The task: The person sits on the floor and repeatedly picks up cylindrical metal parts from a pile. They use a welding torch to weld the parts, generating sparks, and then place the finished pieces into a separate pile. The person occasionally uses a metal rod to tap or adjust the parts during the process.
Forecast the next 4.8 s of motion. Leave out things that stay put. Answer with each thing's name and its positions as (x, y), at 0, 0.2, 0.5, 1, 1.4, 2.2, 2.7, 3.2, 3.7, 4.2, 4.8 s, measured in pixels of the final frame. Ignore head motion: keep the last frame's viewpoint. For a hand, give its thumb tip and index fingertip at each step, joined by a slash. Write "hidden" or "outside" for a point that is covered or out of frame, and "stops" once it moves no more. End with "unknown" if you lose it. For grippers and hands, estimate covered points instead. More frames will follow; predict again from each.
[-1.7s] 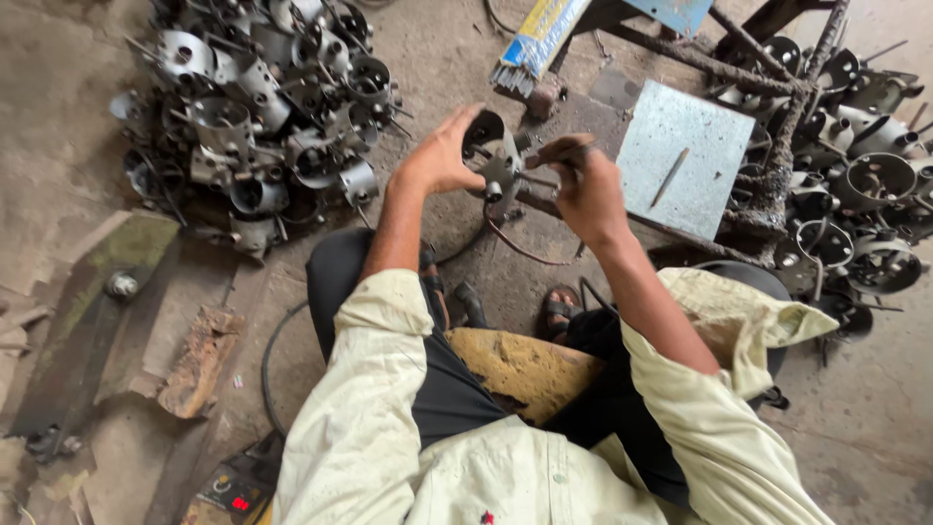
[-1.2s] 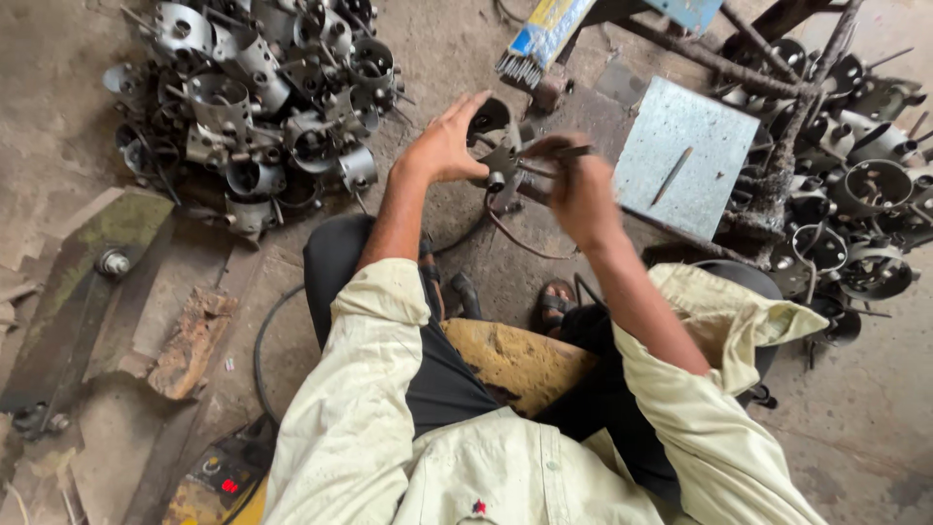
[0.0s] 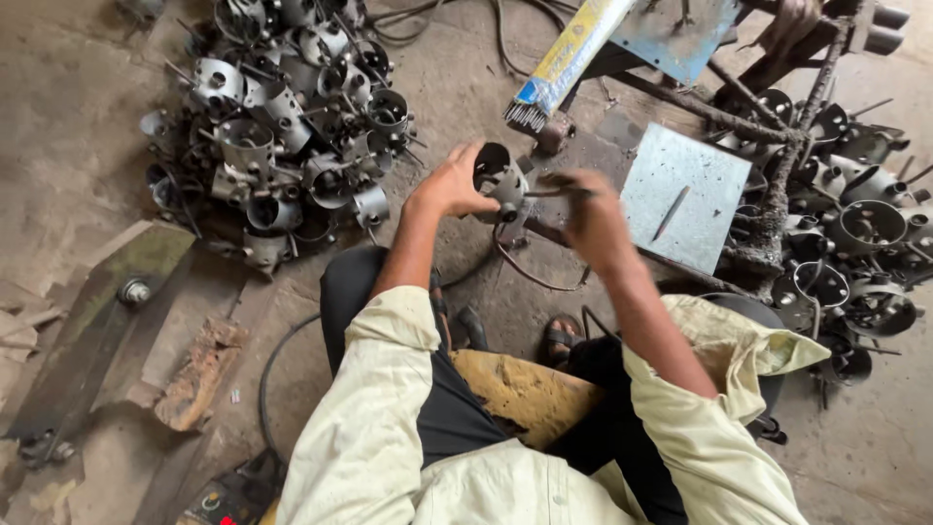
perforated steel cylinder with pins: (499, 179) (492, 191) (502, 186) (479, 185) (481, 174) (488, 156) (486, 159) (476, 163) (487, 164) (494, 154) (489, 153)
flat rusty metal chisel: (569, 190) (668, 136) (695, 124) (648, 128) (615, 143) (600, 148) (582, 160) (573, 159) (581, 166) stops
black welding electrode holder with rod and cable: (767, 429) (767, 429) (767, 429) (767, 429) (767, 429) (767, 429) (767, 429) (767, 429) (754, 430) (744, 432) (910, 368)
left hand: (498, 202)/(479, 123) (500, 175)/(466, 142) (500, 185)/(486, 140) (439, 174)/(463, 138) (450, 159)/(466, 129) (494, 179)/(461, 127) (492, 176)/(456, 129) (485, 178)/(451, 136) (473, 196)/(463, 123) (484, 186)/(467, 111) (481, 184)/(458, 108)
right hand: (578, 187)/(556, 169) (654, 139)/(665, 120) (700, 123)/(713, 107) (624, 135)/(622, 130) (607, 152)/(605, 143) (575, 149)/(591, 140) (562, 169)/(563, 156) (580, 168)/(569, 151) (736, 206)/(751, 181) (753, 408)/(707, 407) outside

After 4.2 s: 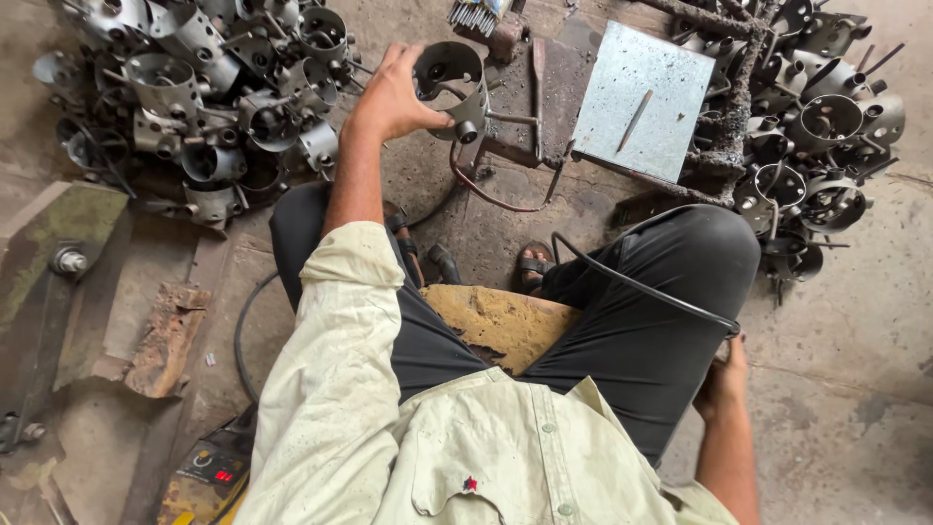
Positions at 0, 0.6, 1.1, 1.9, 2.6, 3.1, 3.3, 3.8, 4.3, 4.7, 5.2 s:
black welding electrode holder with rod and cable: (723, 350) (885, 271) (633, 208) (588, 215) (593, 214) (598, 211) (593, 211) (592, 210) (608, 208) (595, 211) (592, 211)
right hand: (731, 327)/(688, 330) outside/(908, 249) (581, 237)/(655, 177) (551, 249)/(606, 180) (554, 247)/(609, 176) (556, 244)/(614, 176) (553, 246)/(610, 175) (549, 244)/(607, 174) (556, 241)/(612, 183) (555, 246)/(612, 177) (554, 247)/(607, 178)

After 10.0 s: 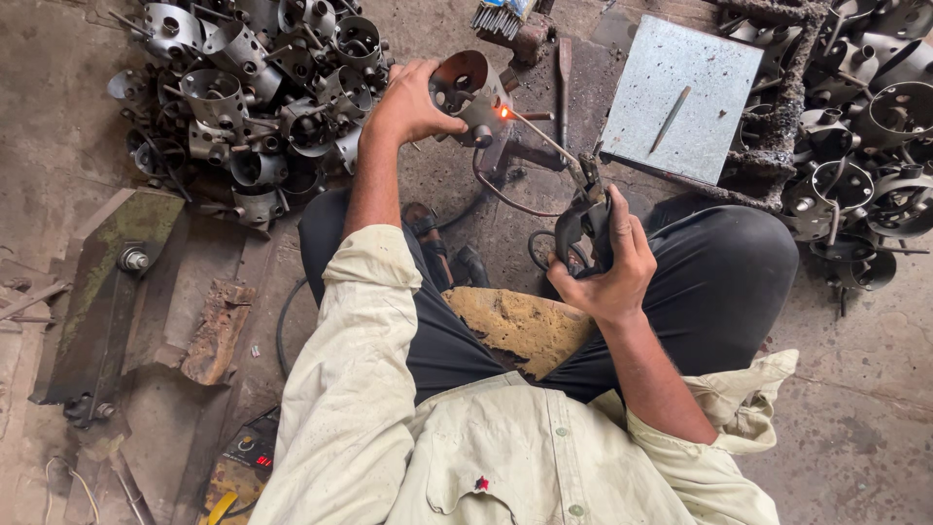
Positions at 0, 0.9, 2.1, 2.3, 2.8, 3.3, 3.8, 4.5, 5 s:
perforated steel cylinder with pins: (468, 96) (465, 96) (467, 94) (465, 94) (503, 121) (485, 121) (451, 104) (455, 94) (459, 95)
black welding electrode holder with rod and cable: (596, 220) (612, 213) (656, 207) (666, 211) (698, 220) (714, 227) (646, 227) (579, 231) (579, 226)
left hand: (458, 131)/(434, 57) (459, 130)/(437, 59) (460, 131)/(436, 49) (464, 131)/(438, 52) (453, 108)/(478, 85) (435, 138)/(453, 122) (456, 112)/(457, 102) (455, 109)/(459, 95) (459, 115)/(463, 102)
right hand: (563, 252)/(615, 184) (569, 246)/(632, 179) (597, 237)/(678, 176) (610, 237)/(692, 183) (646, 234)/(731, 198) (657, 238)/(737, 204) (593, 254)/(673, 197) (538, 260)/(599, 206) (534, 255)/(594, 203)

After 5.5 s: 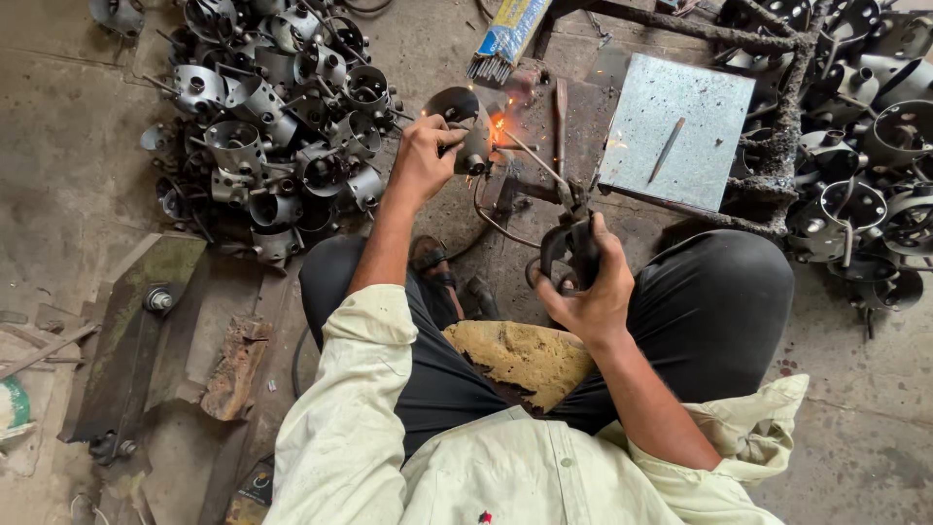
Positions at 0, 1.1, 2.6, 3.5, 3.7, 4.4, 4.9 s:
perforated steel cylinder with pins: (459, 128) (456, 124) (438, 148) hidden hidden hidden hidden
black welding electrode holder with rod and cable: (582, 244) (577, 236) (608, 246) (871, 357) (771, 381) (701, 368) (709, 370)
left hand: (458, 146)/(465, 131) (455, 147)/(465, 132) (426, 140)/(421, 128) (382, 111)/(367, 56) (391, 159)/(387, 125) (413, 124)/(414, 107) (437, 126)/(437, 112)
right hand: (538, 268)/(597, 214) (535, 267)/(590, 209) (563, 274)/(631, 233) (922, 361)/(882, 312) (802, 390)/(771, 371) (757, 382)/(701, 377) (782, 337)/(819, 335)

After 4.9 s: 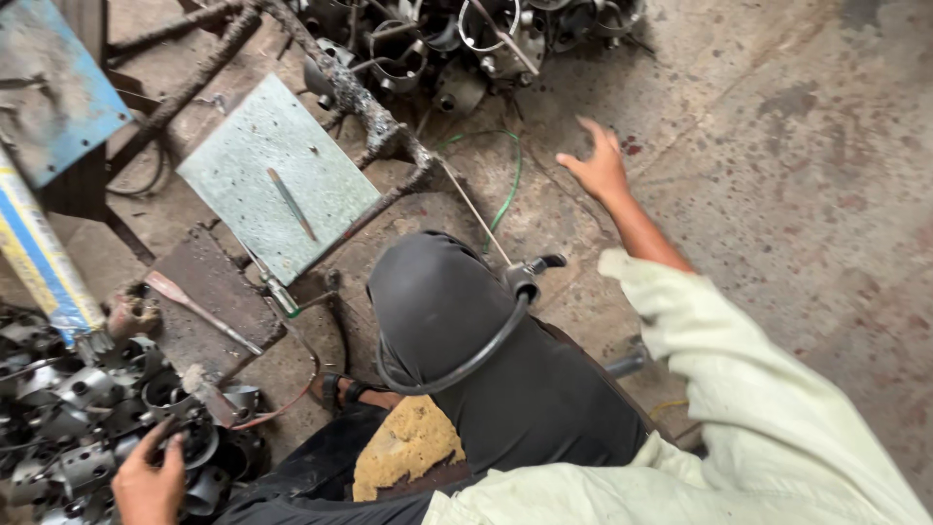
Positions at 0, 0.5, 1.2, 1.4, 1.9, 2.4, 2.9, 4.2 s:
bright-rimmed steel cylinder with pins: (493, 28) (493, 36) (571, 241) (580, 239) stops
steel cylinder with bent rod: (398, 52) (398, 52) (398, 52) (398, 52) (398, 52) (398, 52) (420, 44) (538, 152)
left hand: (178, 434)/(166, 424) (192, 431)/(182, 415) (183, 414)/(174, 402) (184, 415)/(172, 403) (203, 410)/(193, 394) (216, 412)/(206, 395) (224, 407)/(213, 391) (193, 402)/(177, 385)
right hand: (558, 155)/(576, 117) (500, 67)/(501, 62) (582, 255)/(573, 246) (569, 210)/(569, 194) (545, 123)/(548, 123) (503, 102)/(472, 71) (454, 69)/(420, 44) (560, 190)/(555, 185)

